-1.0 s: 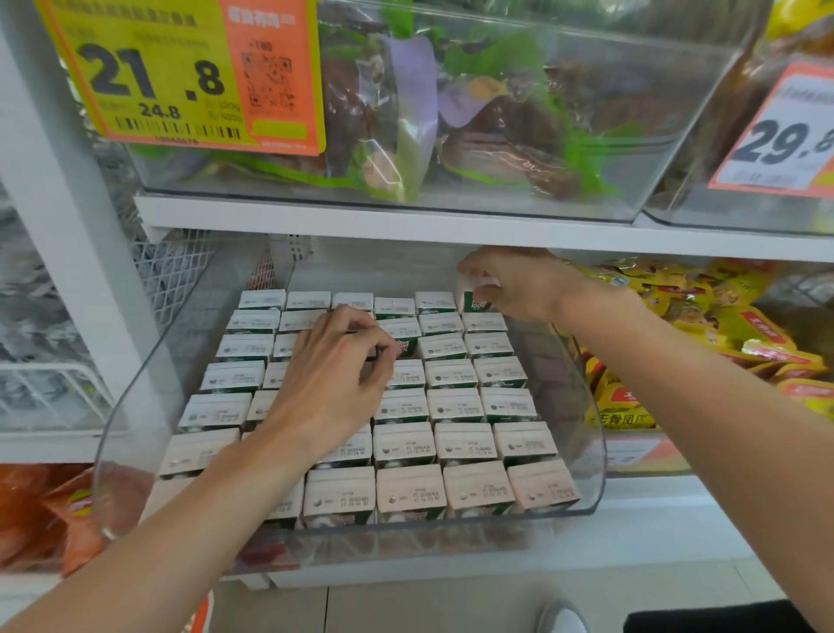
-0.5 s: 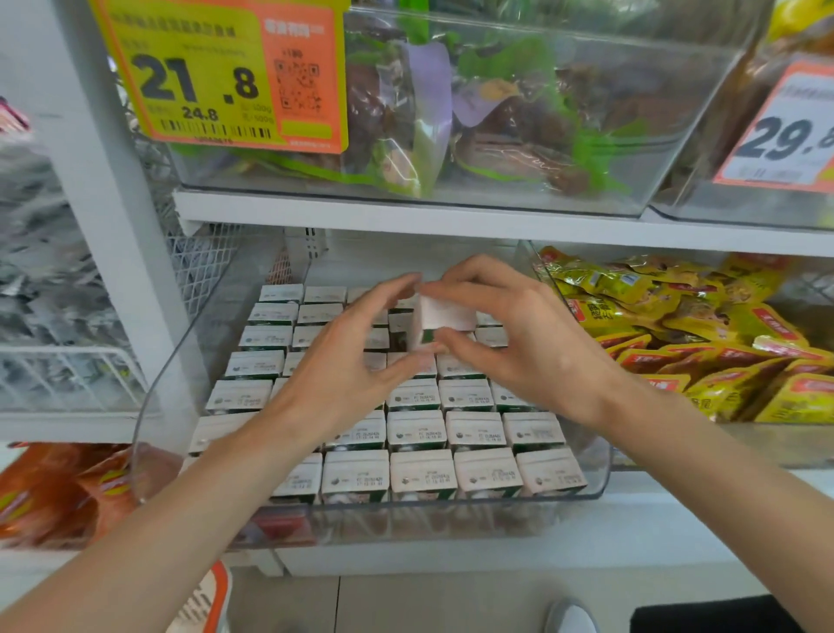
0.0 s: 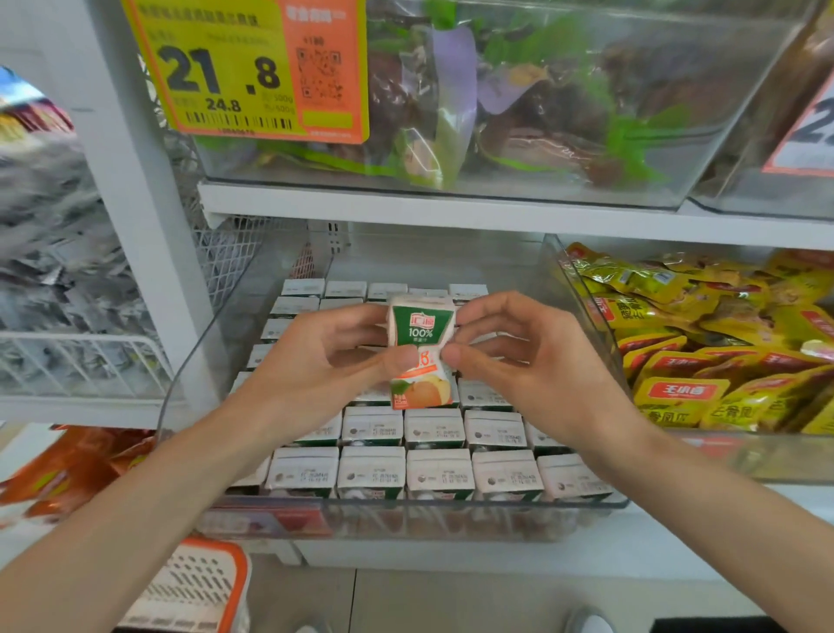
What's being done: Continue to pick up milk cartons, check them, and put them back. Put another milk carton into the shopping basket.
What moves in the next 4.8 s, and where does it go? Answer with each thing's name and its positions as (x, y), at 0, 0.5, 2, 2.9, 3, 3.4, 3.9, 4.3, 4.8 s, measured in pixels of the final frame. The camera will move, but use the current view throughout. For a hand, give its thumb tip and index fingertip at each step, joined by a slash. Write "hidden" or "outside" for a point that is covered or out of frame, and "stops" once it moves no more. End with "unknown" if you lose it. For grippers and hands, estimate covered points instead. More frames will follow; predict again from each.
small green and white drink carton: (422, 352) (442, 346) (350, 347) outside outside outside outside hidden hidden
left hand: (413, 358)/(423, 319) (420, 361)/(444, 328) (389, 364)/(377, 317) outside outside/(50, 617) outside outside/(147, 600) (8, 425)/(23, 395) (400, 529)/(393, 484)
right hand: (447, 357)/(458, 327) (469, 344)/(460, 342) (388, 362)/(386, 336) (17, 574)/outside (49, 571)/(2, 560) (50, 587)/(50, 558) (64, 581)/(61, 550) (130, 469)/(86, 438) (458, 525)/(481, 498)

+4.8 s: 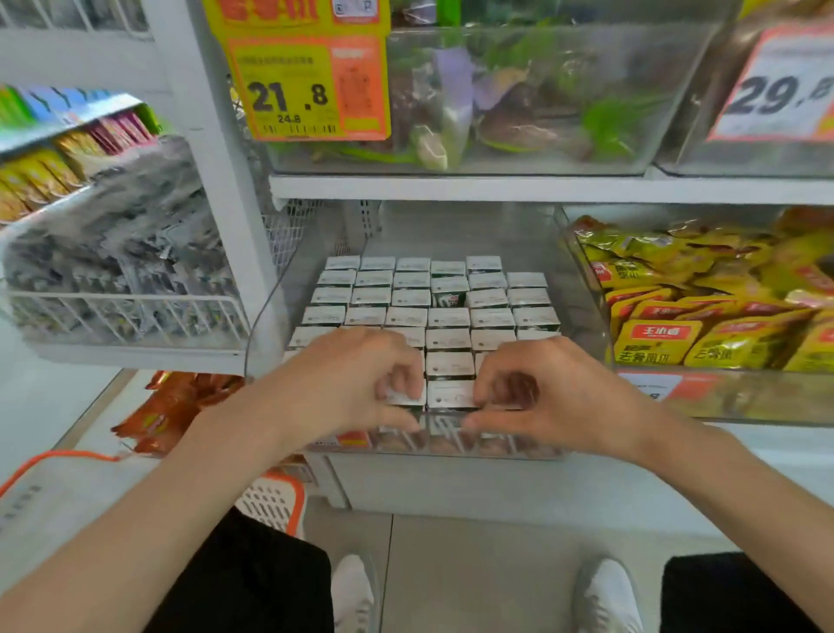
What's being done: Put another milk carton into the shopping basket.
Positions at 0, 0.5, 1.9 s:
clear plastic bin of cartons: (424, 337) (423, 339) (438, 306)
left hand: (422, 434)/(417, 402) (408, 424)/(404, 416) (415, 360)/(418, 357)
right hand: (466, 428)/(484, 411) (473, 420)/(481, 420) (482, 365)/(491, 362)

